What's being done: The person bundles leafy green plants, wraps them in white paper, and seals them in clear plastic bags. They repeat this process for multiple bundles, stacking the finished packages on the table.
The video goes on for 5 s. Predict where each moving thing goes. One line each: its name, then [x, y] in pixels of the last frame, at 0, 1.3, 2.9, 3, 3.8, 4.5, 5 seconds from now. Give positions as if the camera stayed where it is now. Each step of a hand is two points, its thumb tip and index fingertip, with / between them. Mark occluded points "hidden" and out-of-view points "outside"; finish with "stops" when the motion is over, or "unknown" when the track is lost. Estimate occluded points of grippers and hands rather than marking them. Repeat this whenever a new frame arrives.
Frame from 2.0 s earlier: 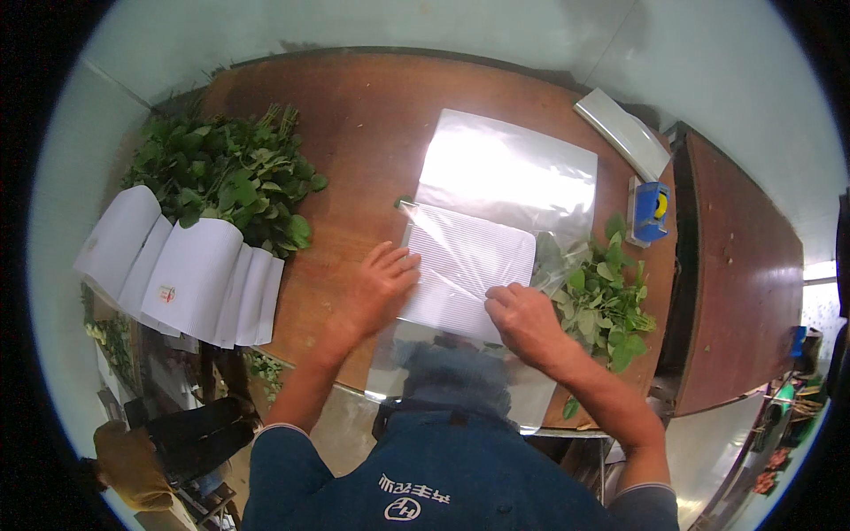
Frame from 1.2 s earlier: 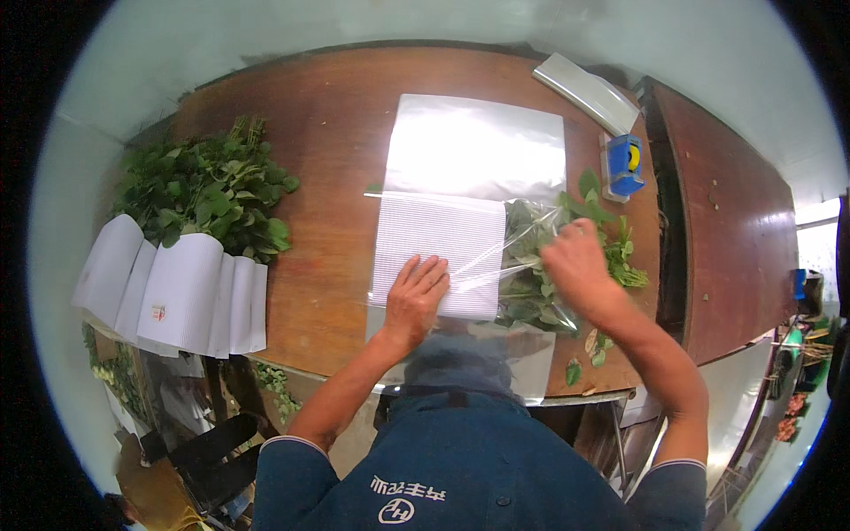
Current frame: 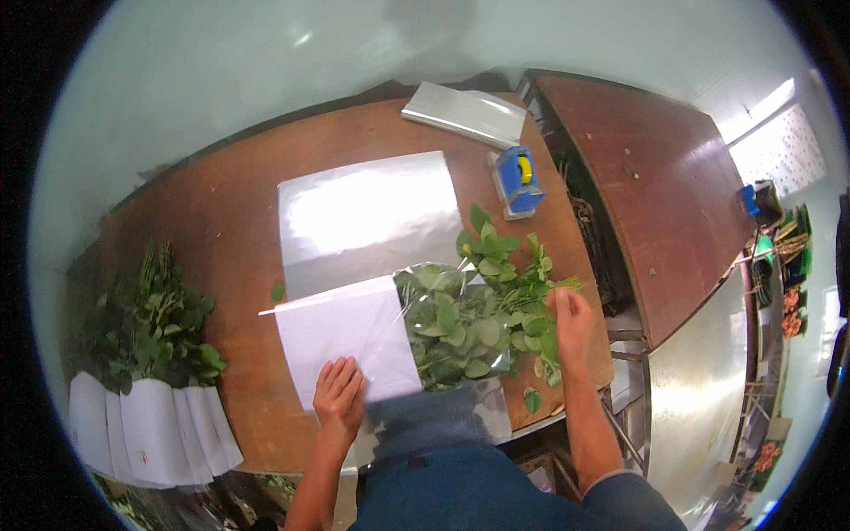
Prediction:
left hand: [359, 381]/[358, 374] [367, 388]/[363, 370] [324, 412]/[321, 397] [324, 412]/[321, 398] [338, 402]/[333, 385] [330, 393]/[324, 364] [331, 399]/[324, 362]
right hand: [557, 288]/[554, 285] [410, 343]/[411, 350] [528, 185]/[533, 182] [532, 194]/[536, 191] [352, 369]/[353, 374] [330, 382]/[335, 383] [349, 415]/[357, 411]

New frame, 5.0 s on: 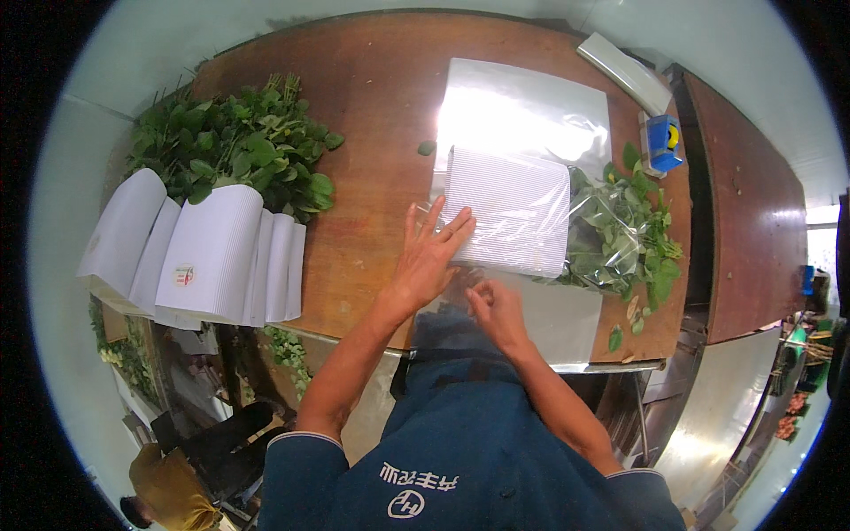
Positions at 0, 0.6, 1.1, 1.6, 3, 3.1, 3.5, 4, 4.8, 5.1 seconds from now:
rose bundle in white paper: [547, 223] [550, 219] [545, 220] [550, 218] [562, 218] [564, 218] [563, 216] stops
clear plastic wrapping sheet: [534, 220] [537, 218] [545, 221] [546, 216] [550, 214] [552, 215] [552, 212] stops
left hand: [454, 265]/[471, 221] [463, 259]/[455, 220] [585, 284]/[594, 272] [582, 251]/[582, 248] [586, 242]/[590, 232] [588, 238]/[595, 223] [581, 245]/[587, 232] [581, 247]/[587, 237] [583, 246]/[588, 235] [584, 246]/[591, 230]
right hand: [467, 287]/[474, 287] [591, 291]/[593, 280] [629, 236]/[624, 224] [608, 263]/[605, 260] [595, 242]/[593, 236] [594, 242]/[593, 235] [644, 199]/[643, 198] [664, 144]/[667, 144] [636, 194]/[631, 200] [590, 220]/[591, 235]

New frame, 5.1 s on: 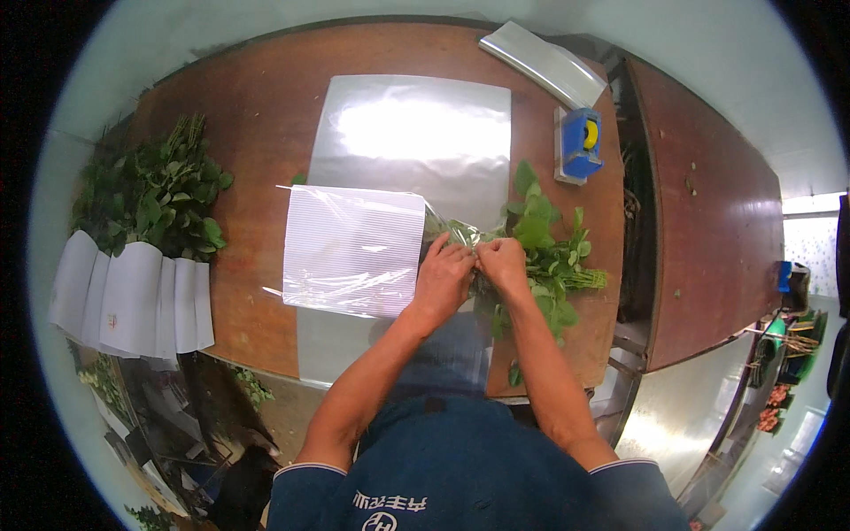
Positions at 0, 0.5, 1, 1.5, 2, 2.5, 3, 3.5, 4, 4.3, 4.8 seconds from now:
rose bundle in white paper: [409, 255] [413, 260] [426, 256] [428, 249] [513, 222] [513, 222] [513, 222] [457, 249] [437, 269] [406, 250] [298, 267]
clear plastic wrapping sheet: [385, 254] [389, 259] [406, 254] [412, 247] [528, 218] [528, 218] [528, 218] [458, 255] [409, 288] [371, 249] [267, 279]
strip of clear tape: hidden hidden hidden [591, 161] [591, 214] [577, 221] [475, 205] [486, 244] [460, 270] hidden hidden
left hand: [468, 276]/[475, 258] [464, 269]/[474, 250] [463, 281]/[472, 250] [459, 298]/[472, 241] [527, 208]/[523, 202] [572, 176]/[562, 175] [460, 210]/[446, 210] [453, 265]/[464, 246] [459, 263]/[471, 245] [478, 273]/[491, 234] [433, 277]/[438, 234]
right hand: [479, 244]/[481, 261] [471, 263]/[469, 274] [459, 288]/[458, 304] [597, 159]/[600, 158] [599, 261]/[603, 258] [587, 258]/[588, 258] [510, 188]/[512, 185] [509, 227]/[513, 224] [448, 301]/[451, 300] [461, 286]/[463, 291] [440, 271]/[430, 281]

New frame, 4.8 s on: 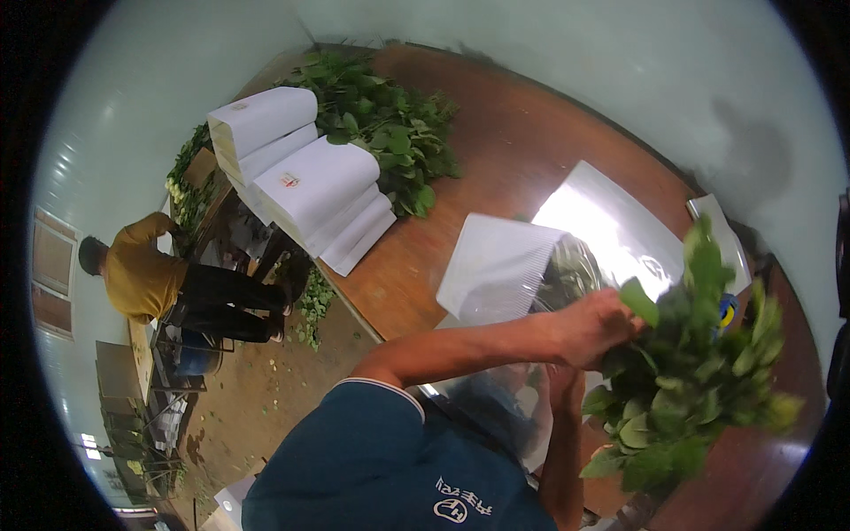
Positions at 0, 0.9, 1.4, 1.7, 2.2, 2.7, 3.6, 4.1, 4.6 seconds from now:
rose bundle in white paper: [558, 285] [440, 260] [414, 234] stops
rose bundle in white paper with logo: [339, 173] [339, 173] [344, 169] [340, 167] [354, 158] [380, 169] [375, 166] [357, 161] [386, 136]
clear plastic wrapping sheet: [529, 276] [435, 275] [408, 262] stops
left hand: [604, 353]/[630, 327] [484, 210]/[467, 185] [322, 240]/[309, 235] [326, 234]/[320, 231] [345, 217]/[340, 210] [262, 160]/[253, 153] [243, 148]/[239, 142] [274, 175]/[288, 177] [305, 164]/[310, 148]
right hand: [573, 357]/[560, 360] [433, 338]/[432, 334] [458, 324]/[453, 327] [441, 321]/[436, 323] [395, 194]/[385, 209] [394, 210]/[386, 214] [392, 209]/[380, 221] [392, 197]/[381, 202] [435, 187]/[436, 175]

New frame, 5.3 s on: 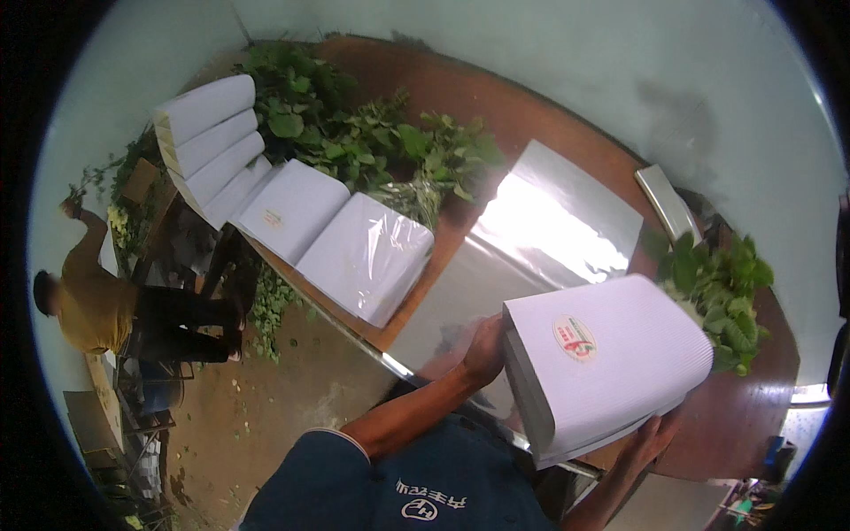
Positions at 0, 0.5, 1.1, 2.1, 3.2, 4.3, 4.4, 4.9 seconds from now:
rose bundle in white paper with logo: [637, 348] [556, 365] [542, 297] [548, 291] stops
clear plastic wrapping sheet: [518, 272] [518, 272] [518, 272] [478, 329] [482, 336] [509, 325] [516, 314] [527, 292]
left hand: [504, 320]/[523, 321] [453, 341]/[468, 353] [457, 285]/[477, 295] [437, 328]/[439, 302] [440, 301]/[434, 303] [461, 277]/[469, 286] [468, 270]/[477, 279] [526, 328]/[530, 303]
right hand: [656, 418]/[676, 392] [557, 404]/[585, 389] [578, 263]/[586, 283] [568, 283]/[569, 279] [526, 311]/[526, 306] [572, 378]/[574, 374] [594, 353]/[597, 350] [584, 306]/[587, 311]

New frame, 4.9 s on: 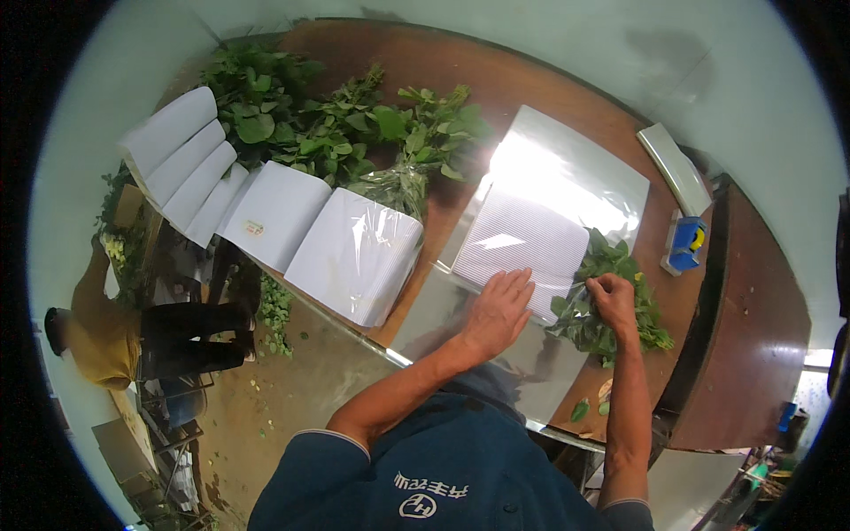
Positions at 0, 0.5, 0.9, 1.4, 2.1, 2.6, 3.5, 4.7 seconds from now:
rose bundle in white paper with logo: [551, 265] [551, 267] [545, 269] [539, 268] [549, 264] [549, 265] [547, 271] [566, 249]
clear plastic wrapping sheet: [529, 272] [539, 264] [559, 266] [558, 265] [537, 256] [523, 254] [521, 263] [540, 234]
left hand: [529, 312]/[532, 286] [518, 303]/[522, 279] [505, 306]/[514, 283] [501, 304]/[511, 281] [522, 301]/[529, 279] [531, 302]/[537, 280] [455, 267]/[454, 267] [512, 182]/[518, 176]
right hand: [591, 282]/[594, 286] [629, 294]/[626, 295] [692, 250]/[692, 256] [692, 264]/[693, 264] [615, 253]/[613, 256] [516, 241]/[543, 235] [564, 243]/[573, 224] [567, 187]/[586, 146]

